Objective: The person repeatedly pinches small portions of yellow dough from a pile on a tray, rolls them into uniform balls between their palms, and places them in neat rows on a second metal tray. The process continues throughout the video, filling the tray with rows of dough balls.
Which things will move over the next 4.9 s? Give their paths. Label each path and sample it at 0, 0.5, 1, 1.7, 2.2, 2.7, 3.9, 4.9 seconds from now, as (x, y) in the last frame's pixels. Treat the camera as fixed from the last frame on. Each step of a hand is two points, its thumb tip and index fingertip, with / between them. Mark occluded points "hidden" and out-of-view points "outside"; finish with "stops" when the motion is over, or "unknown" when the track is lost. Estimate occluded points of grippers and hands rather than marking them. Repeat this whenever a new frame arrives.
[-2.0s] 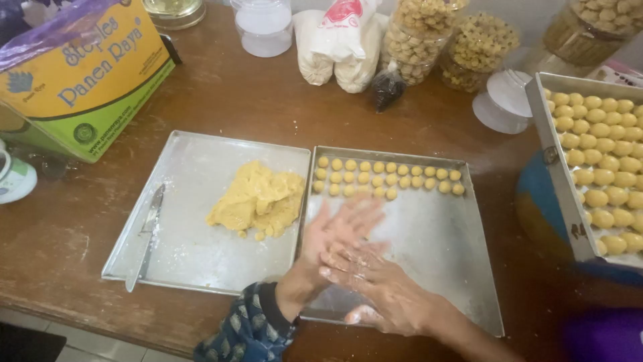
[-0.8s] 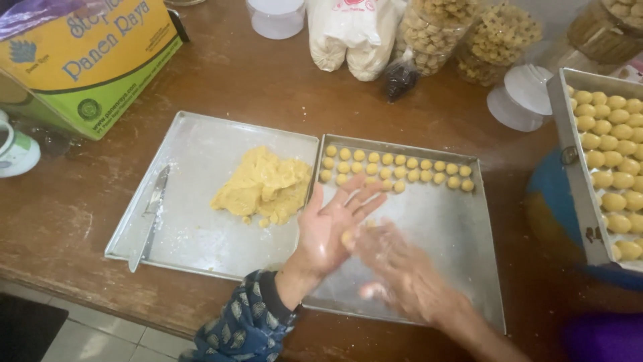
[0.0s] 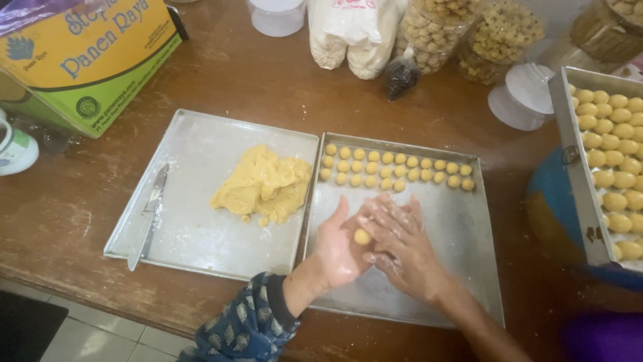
small yellow dough ball: (362, 236) (386, 238) (443, 185) (417, 185) stops
small yellow dough portion: hidden hidden (376, 247) (376, 247) (376, 247) (374, 245) (392, 225) (397, 223)
left hand: (345, 194)/(392, 207) (382, 218)/(406, 233) (360, 201)/(380, 201) (365, 206)/(376, 204) (363, 206)/(373, 202) (359, 200)/(367, 195) (389, 229)/(387, 224) (396, 235)/(396, 211)
right hand: (369, 251)/(363, 221) (373, 248)/(386, 217) (429, 195)/(437, 175) (413, 196)/(413, 180) (425, 193)/(416, 186) (372, 258)/(371, 231) (394, 230)/(390, 219) (398, 235)/(392, 216)

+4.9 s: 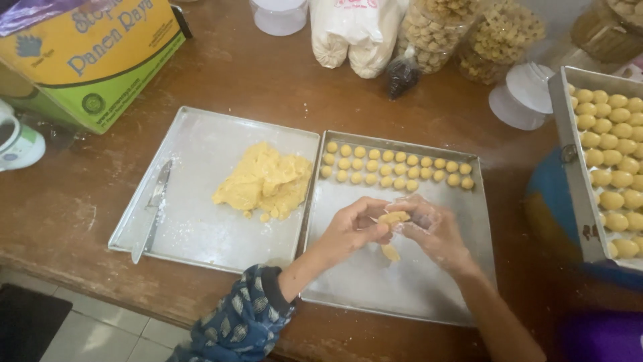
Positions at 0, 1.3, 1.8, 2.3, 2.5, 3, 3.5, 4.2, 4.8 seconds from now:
small yellow dough portion: (394, 217) (384, 215) (384, 220) (383, 219) (385, 212) (383, 221) (400, 219) (379, 207) hidden
left hand: (393, 229)/(393, 206) (379, 212)/(387, 200) (379, 212)/(389, 205) (381, 209)/(389, 207) (386, 215)/(396, 204) (389, 221)/(399, 203) (394, 222)/(398, 223) (379, 196)/(386, 179) (328, 174)/(376, 168)
right hand: (396, 230)/(390, 211) (392, 222)/(388, 212) (386, 228)/(386, 209) (389, 229)/(387, 210) (390, 224)/(390, 212) (387, 232)/(388, 212) (398, 221)/(397, 219) (388, 230)/(381, 201) (342, 301)/(322, 247)

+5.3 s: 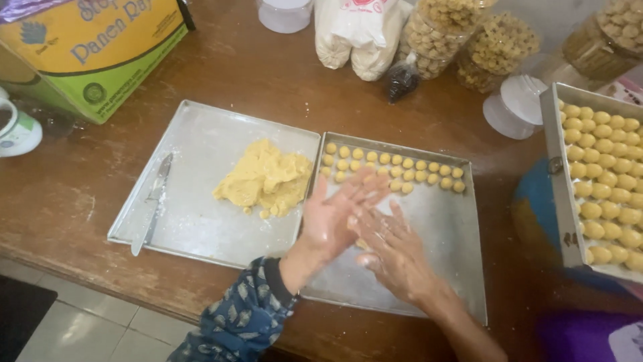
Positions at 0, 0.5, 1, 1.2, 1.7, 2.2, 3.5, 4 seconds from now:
small yellow dough portion: hidden hidden hidden (360, 229) (386, 230) hidden (441, 179) (425, 188)
left hand: (320, 172)/(374, 170) (332, 178)/(381, 181) (329, 176)/(371, 172) (340, 185)/(383, 187) (378, 207)/(405, 221) (330, 176)/(375, 177) (373, 210)/(397, 214) (377, 213)/(396, 218)
right hand: (360, 261)/(352, 219) (344, 285)/(331, 230) (366, 287)/(341, 253) (355, 248)/(353, 215) (367, 242)/(380, 215) (339, 292)/(332, 239) (438, 189)/(444, 170) (425, 197)/(426, 180)

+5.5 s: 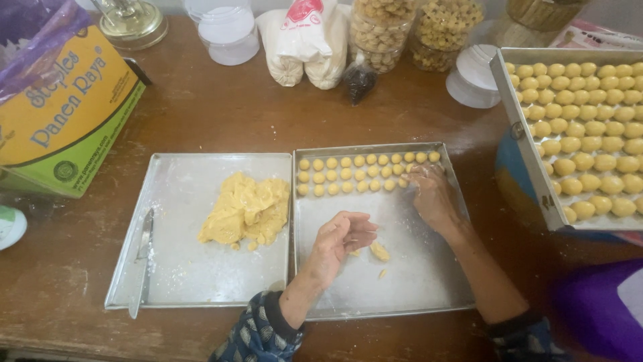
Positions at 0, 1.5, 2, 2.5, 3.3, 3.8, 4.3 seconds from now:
small yellow dough piece: (380, 251) (335, 236) (309, 250) (312, 251) (316, 253) (354, 231) (356, 230)
left hand: (347, 217)/(368, 217) (308, 203)/(347, 191) (286, 196)/(332, 182) (284, 201)/(335, 186) (289, 200)/(329, 187) (348, 226)/(354, 213) (353, 226)/(363, 217)
right hand: (417, 185)/(406, 184) (339, 249)/(331, 233) (331, 320)/(299, 268) (323, 273)/(315, 233) (338, 282)/(311, 256) (350, 250)/(347, 213) (356, 252)/(351, 210)

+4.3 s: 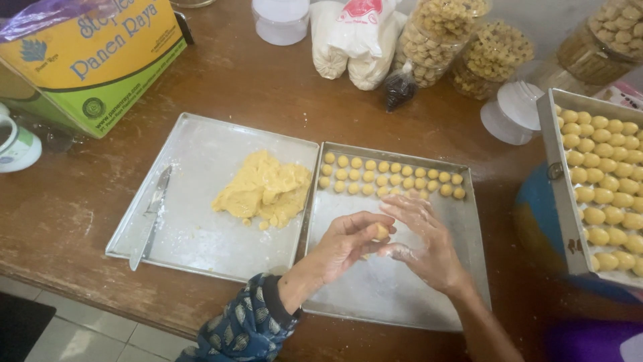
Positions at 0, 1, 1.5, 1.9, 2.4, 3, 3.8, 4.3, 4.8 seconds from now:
small yellow dough piece: (380, 232) (363, 220) (362, 219) hidden hidden hidden (371, 231) (430, 199) (440, 197)
left hand: (381, 227)/(391, 221) (355, 207)/(372, 211) (359, 208)/(369, 194) (327, 190)/(382, 194) (308, 186)/(354, 177) (313, 185)/(362, 183) (368, 214)/(388, 219) (358, 207)/(383, 206) (347, 197)/(364, 195)
right hand: (378, 253)/(383, 211) (405, 239)/(394, 232) (374, 240)/(371, 203) (348, 282)/(335, 226) (353, 296)/(329, 259) (353, 304)/(325, 261) (367, 239)/(375, 218) (425, 207)/(431, 189) (436, 205)/(439, 189)

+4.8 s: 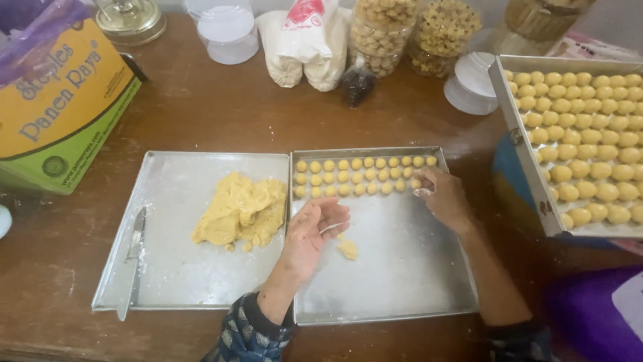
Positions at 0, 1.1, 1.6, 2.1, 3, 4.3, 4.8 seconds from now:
small yellow dough piece: (348, 248) (348, 248) (347, 247) (348, 242) (351, 228) (349, 234) (362, 231)
left hand: (316, 205)/(334, 198) (305, 203)/(324, 195) (317, 204)/(329, 199) (356, 230)/(350, 225) (348, 229)/(363, 218) (344, 223)/(360, 226) (356, 233)/(360, 234)
right hand: (413, 192)/(413, 176) (358, 251)/(347, 227) (353, 258)/(344, 246) (363, 237)/(358, 225) (355, 235)/(356, 215) (354, 243)/(351, 222) (361, 235)/(359, 227)

